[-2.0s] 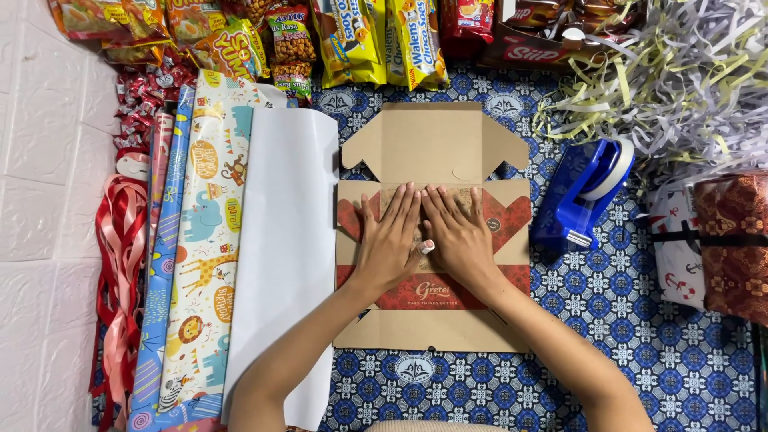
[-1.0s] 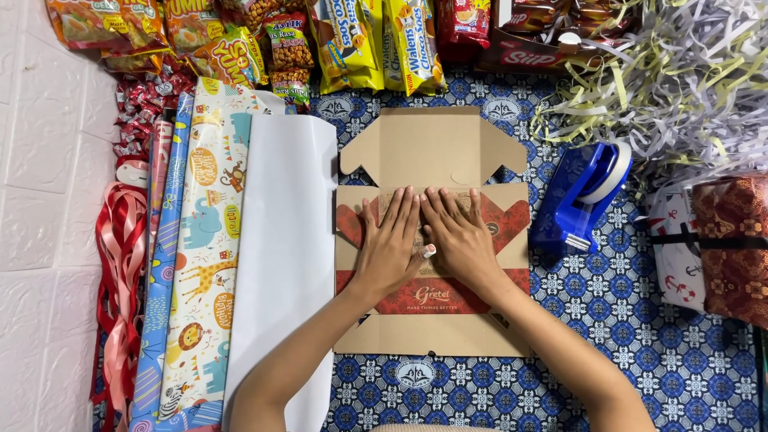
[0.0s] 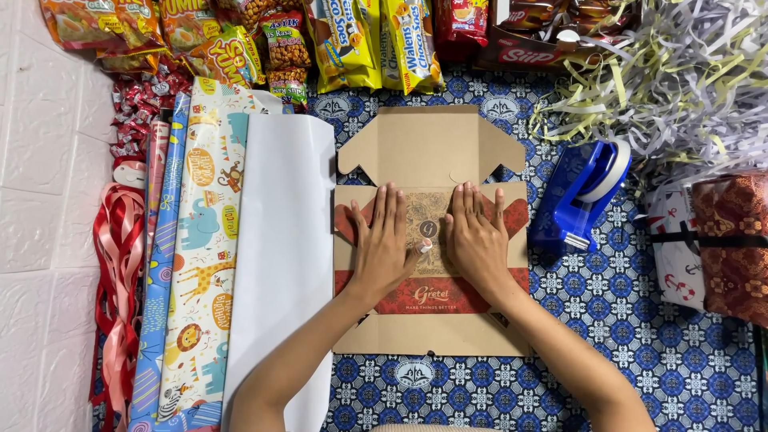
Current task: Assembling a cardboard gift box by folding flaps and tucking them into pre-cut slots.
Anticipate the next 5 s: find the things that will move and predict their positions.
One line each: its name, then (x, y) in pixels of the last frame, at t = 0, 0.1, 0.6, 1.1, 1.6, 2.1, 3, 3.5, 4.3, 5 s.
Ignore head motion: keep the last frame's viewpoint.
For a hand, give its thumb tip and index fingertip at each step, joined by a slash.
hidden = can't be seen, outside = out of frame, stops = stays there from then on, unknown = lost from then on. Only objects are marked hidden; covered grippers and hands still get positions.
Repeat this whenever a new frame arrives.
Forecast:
red and brown cardboard gift box: (431, 250) (431, 250) (431, 249) (431, 249) (430, 250) (430, 249) (431, 251) (431, 240) (441, 219) (433, 226)
left hand: (431, 245)/(403, 194) (437, 249)/(415, 198) (435, 248)/(421, 199) (429, 242)/(399, 194) (431, 245)/(416, 197) (426, 237)/(397, 192) (416, 232)/(410, 200) (471, 330)/(467, 293) (432, 313)/(430, 309) (456, 333)/(459, 328)
right hand: (446, 215)/(456, 185) (446, 216)/(456, 184) (432, 223)/(429, 193) (446, 217)/(450, 187) (431, 221)/(426, 193) (450, 213)/(455, 183) (426, 290)/(422, 220) (442, 159)/(456, 119) (632, 261)/(645, 245) (502, 278)/(495, 235)

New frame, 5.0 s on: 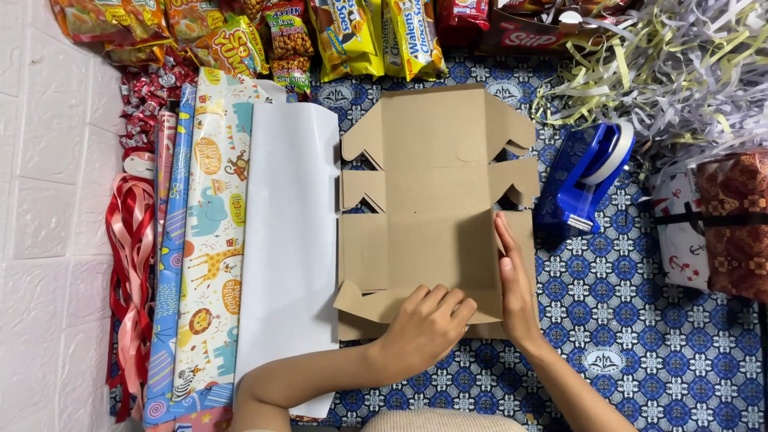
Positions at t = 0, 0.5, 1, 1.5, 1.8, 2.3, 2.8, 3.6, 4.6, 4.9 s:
red and brown cardboard gift box: (437, 210) (430, 211) (432, 211) (432, 210) (432, 209) (433, 208) (433, 210) (435, 208) (433, 152) (433, 151)
left hand: (460, 315)/(463, 310) (460, 354)/(445, 333) (343, 276)/(323, 250) (385, 290)/(377, 258) (417, 307)/(413, 280) (338, 318)/(328, 296) (401, 311)/(398, 278) (406, 286)/(408, 272) (451, 244)/(445, 205) (450, 247)/(453, 208)
right hand: (505, 258)/(498, 217) (455, 274)/(458, 231) (442, 282)/(446, 239) (442, 283)/(448, 241) (445, 284)/(415, 266) (443, 285)/(414, 267) (443, 287)/(419, 263) (449, 281)/(488, 241) (451, 217)/(460, 184) (453, 219)/(461, 184)

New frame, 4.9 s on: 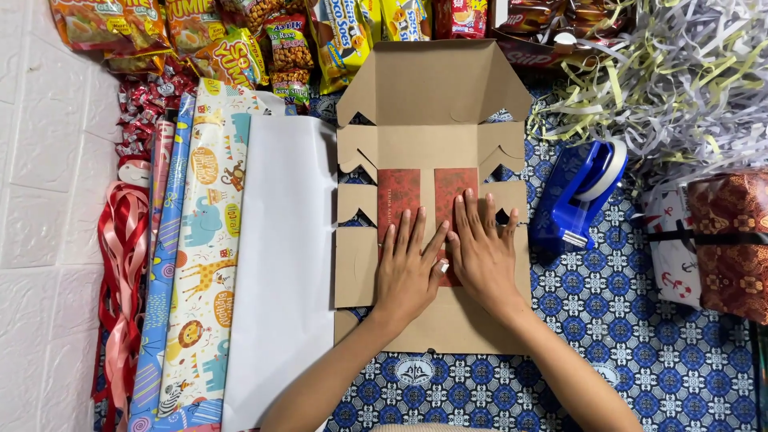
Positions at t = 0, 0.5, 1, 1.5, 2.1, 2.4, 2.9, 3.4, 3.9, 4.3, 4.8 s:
left hand: (446, 261)/(449, 222) (447, 259)/(447, 222) (448, 260)/(446, 225) (443, 261)/(446, 221) (444, 260)/(445, 222) (444, 259)/(446, 221) (442, 256)/(443, 221) (433, 248)/(432, 214) (396, 260)/(396, 233) (441, 250)/(443, 218) (442, 255)/(445, 224)
right hand: (449, 233)/(457, 198) (446, 228)/(462, 190) (437, 210)/(460, 171) (436, 251)/(459, 210) (436, 258)/(459, 213) (431, 303)/(460, 256) (408, 272)/(420, 242) (349, 230)/(378, 175) (356, 264)/(385, 205) (348, 223)/(379, 172) (346, 275)/(379, 216)

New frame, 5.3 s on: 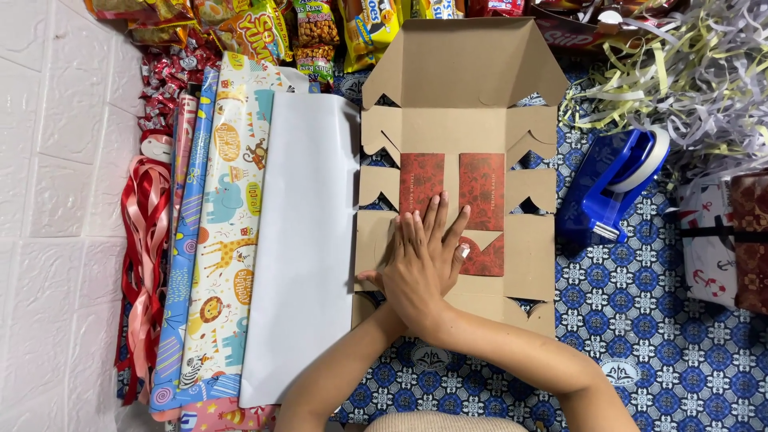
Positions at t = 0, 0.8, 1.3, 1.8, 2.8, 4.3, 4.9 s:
red and brown cardboard gift box: (458, 150) (456, 169) stops
left hand: (467, 246)/(472, 208) (467, 269)/(465, 229) (431, 223)/(433, 196) (401, 180)/(391, 149) (463, 195)/(466, 162) (441, 199)/(442, 162) (438, 196)/(439, 162)
right hand: (367, 269)/(395, 223) (441, 256)/(438, 245) (540, 180)/(552, 163) (520, 181)/(539, 146) (458, 171)/(486, 140) (373, 183)/(411, 141) (371, 171)/(410, 131)

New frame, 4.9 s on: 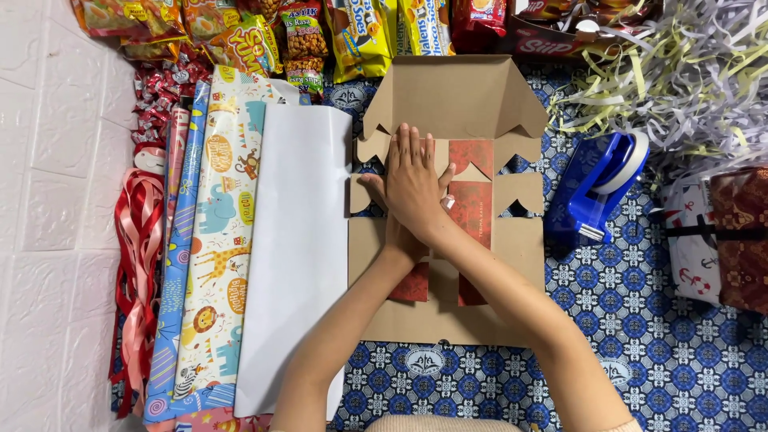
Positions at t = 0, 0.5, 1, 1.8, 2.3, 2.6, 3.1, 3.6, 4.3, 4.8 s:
red and brown cardboard gift box: (446, 179) (448, 180) (447, 192) (450, 194) (449, 194) (448, 193) (447, 243) (446, 250) stops
left hand: (428, 202)/(427, 169) (439, 201)/(440, 171) (397, 184)/(398, 167) (424, 234)/(424, 200) (406, 241)/(392, 218) (403, 240)/(388, 210) (398, 283)/(394, 256) (362, 209)/(346, 185) (436, 208)/(423, 180) (451, 220)/(458, 184)
right hand: (360, 179)/(398, 140) (385, 186)/(385, 173) (526, 191)/(513, 182) (496, 238)/(497, 210) (498, 250)/(511, 216) (494, 250)/(502, 217) (507, 287)/(504, 250) (523, 205)/(544, 174) (458, 209)/(464, 179) (448, 196)/(468, 165)

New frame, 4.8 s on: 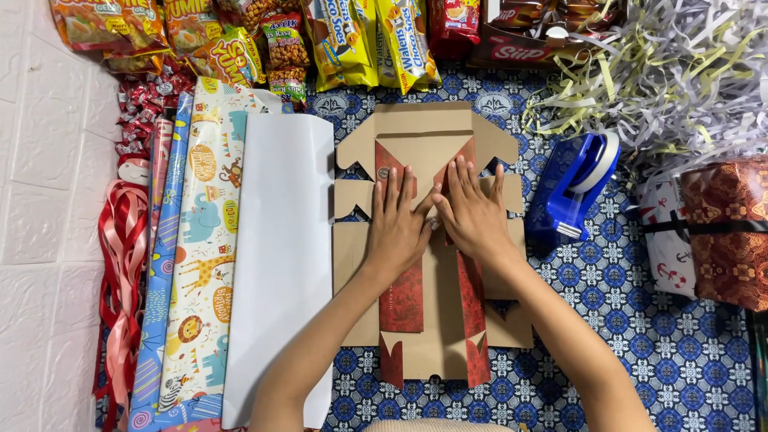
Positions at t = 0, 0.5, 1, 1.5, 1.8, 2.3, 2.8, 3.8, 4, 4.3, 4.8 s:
left hand: (435, 220)/(441, 185) (439, 218)/(439, 184) (437, 216)/(437, 184) (429, 231)/(421, 186) (431, 228)/(425, 185) (429, 228)/(425, 187) (432, 223)/(431, 183) (429, 230)/(440, 214) (436, 287)/(439, 275) (403, 309)/(395, 301) (344, 316)/(359, 296)
right hand: (431, 196)/(450, 166) (430, 190)/(449, 169) (430, 176)/(450, 161) (369, 206)/(386, 171) (345, 187)/(374, 146) (353, 210)/(382, 167) (347, 198)/(379, 151) (490, 223)/(476, 214) (482, 267)/(470, 259) (481, 298)/(484, 296) (516, 325)/(501, 306)

